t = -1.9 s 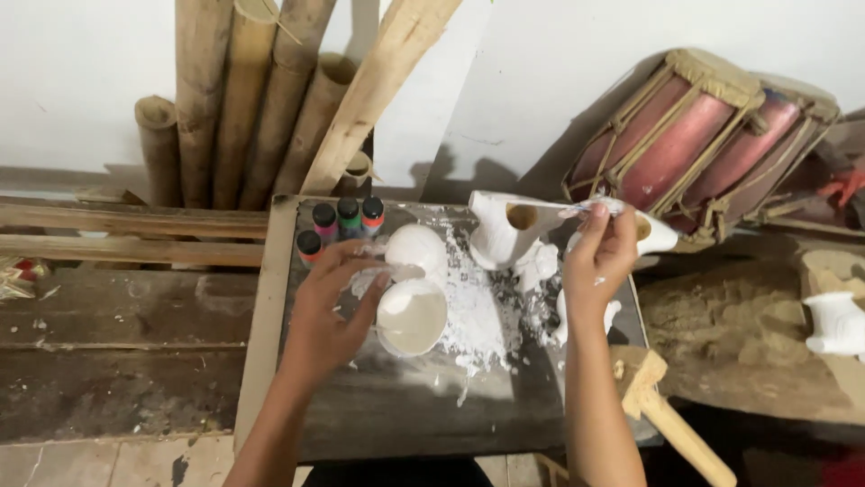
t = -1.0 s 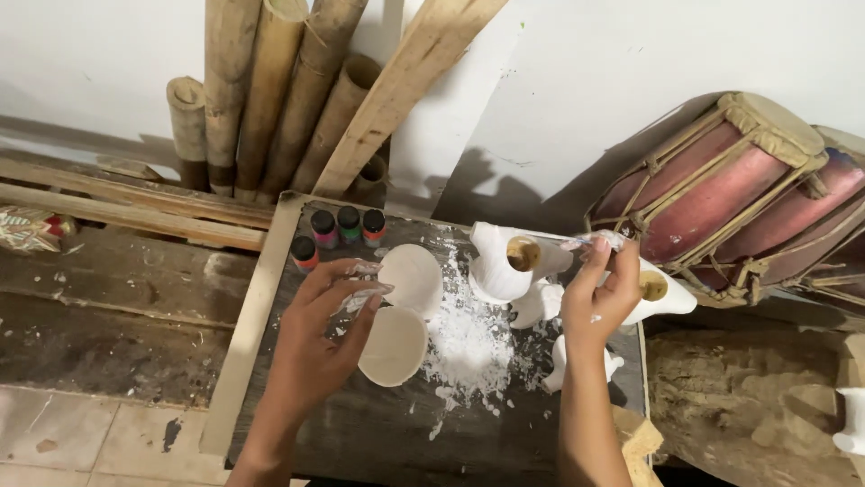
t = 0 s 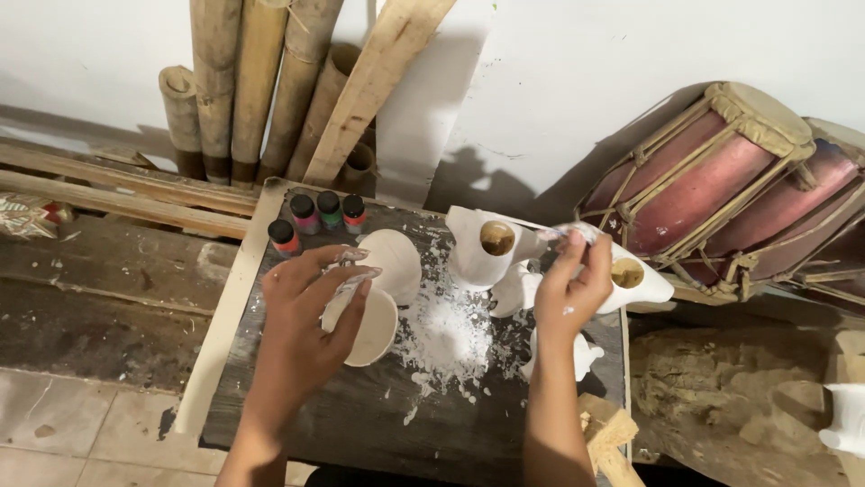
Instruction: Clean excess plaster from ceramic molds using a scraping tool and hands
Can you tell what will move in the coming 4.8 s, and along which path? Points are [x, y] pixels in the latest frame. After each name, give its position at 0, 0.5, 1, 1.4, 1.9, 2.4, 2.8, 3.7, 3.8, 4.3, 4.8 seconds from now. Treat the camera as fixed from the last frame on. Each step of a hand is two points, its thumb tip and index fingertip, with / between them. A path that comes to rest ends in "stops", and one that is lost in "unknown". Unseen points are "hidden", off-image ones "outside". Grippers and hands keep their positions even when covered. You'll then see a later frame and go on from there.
thin white-coated brush: [546, 231] [550, 244] [550, 250] [544, 248] [520, 326] [458, 333] [409, 338] [584, 270] [587, 277] [596, 270] [598, 251]
left hand: [365, 292]/[373, 271] [377, 299]/[385, 280] [386, 299]/[388, 285] [390, 300]/[389, 286] [377, 297]/[381, 279] [370, 306]/[373, 290] [363, 301]/[371, 286] [443, 329]/[449, 307] [462, 327]/[466, 300] [492, 283]/[489, 256] [480, 280]/[487, 253]
right hand: [581, 237]/[567, 245] [576, 252]/[568, 275] [578, 264]/[561, 270] [567, 259]/[550, 261] [533, 332]/[515, 334] [366, 351]/[361, 357] [446, 335]/[432, 333] [641, 282]/[625, 281] [646, 287]/[631, 286] [653, 275]/[635, 272] [647, 258]/[626, 259]

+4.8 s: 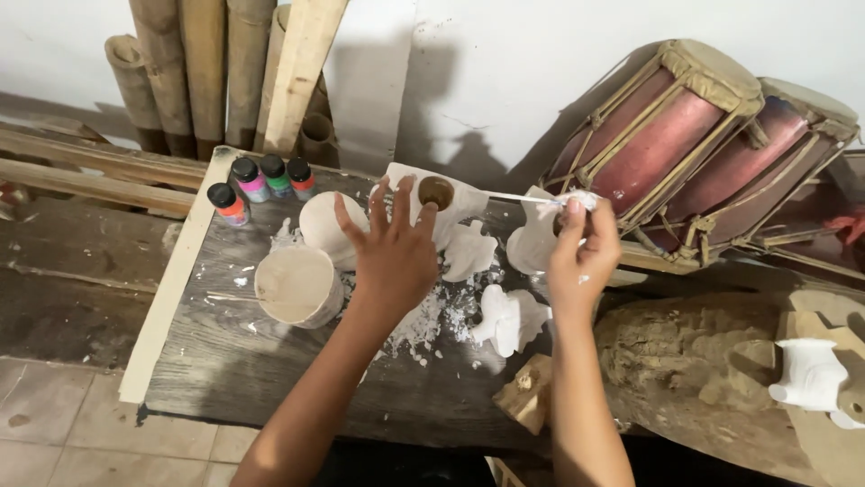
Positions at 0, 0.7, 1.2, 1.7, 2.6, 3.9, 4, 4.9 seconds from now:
thin white-coated brush: [532, 199] [533, 213] [541, 217] [548, 211] [427, 293] [460, 274] [495, 262] [540, 232]
left hand: [422, 236]/[429, 209] [419, 232]/[427, 211] [415, 234]/[429, 211] [418, 235]/[432, 209] [294, 281]/[285, 270] [282, 265]/[295, 250] [293, 266]/[307, 254] [439, 238]/[441, 212]
right hand: [579, 203]/[560, 206] [587, 216]/[570, 222] [595, 216]/[576, 225] [596, 224]/[578, 231] [475, 296]/[460, 290] [508, 279]/[494, 287] [548, 276]/[531, 279] [600, 244]/[583, 243]

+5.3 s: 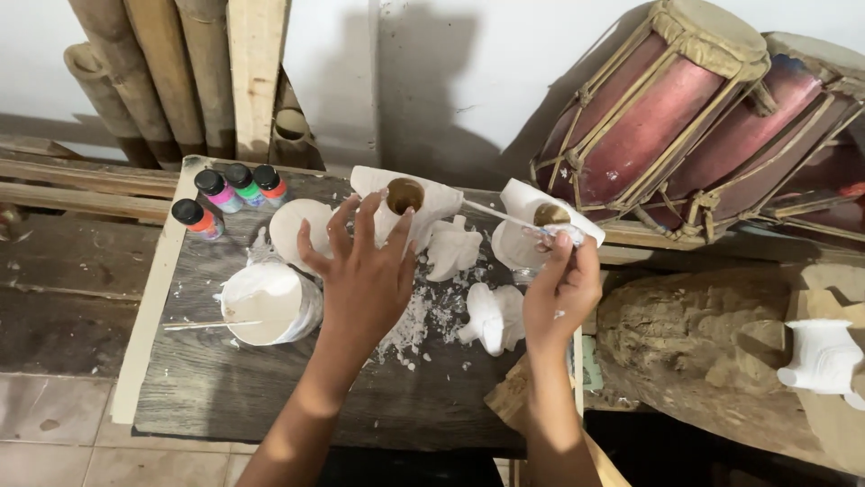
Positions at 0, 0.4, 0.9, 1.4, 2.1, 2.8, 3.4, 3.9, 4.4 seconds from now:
thin white-coated brush: [518, 222] [521, 222] [520, 225] [509, 226] [489, 218] [474, 237] [456, 265] [457, 268] [458, 277]
left hand: [408, 242]/[407, 220] [410, 243]/[410, 218] [405, 244]/[407, 218] [408, 244]/[404, 216] [415, 246]/[407, 214] [399, 247]/[399, 215] [390, 249]/[393, 218] [381, 244]/[386, 214] [378, 241]/[383, 214]
right hand: [572, 238]/[550, 243] [573, 238]/[552, 247] [576, 252]/[554, 262] [553, 245]/[537, 257] [533, 240]/[515, 247] [513, 260]/[502, 266] [488, 294]/[473, 295] [478, 305]/[467, 306] [477, 307]/[469, 306]

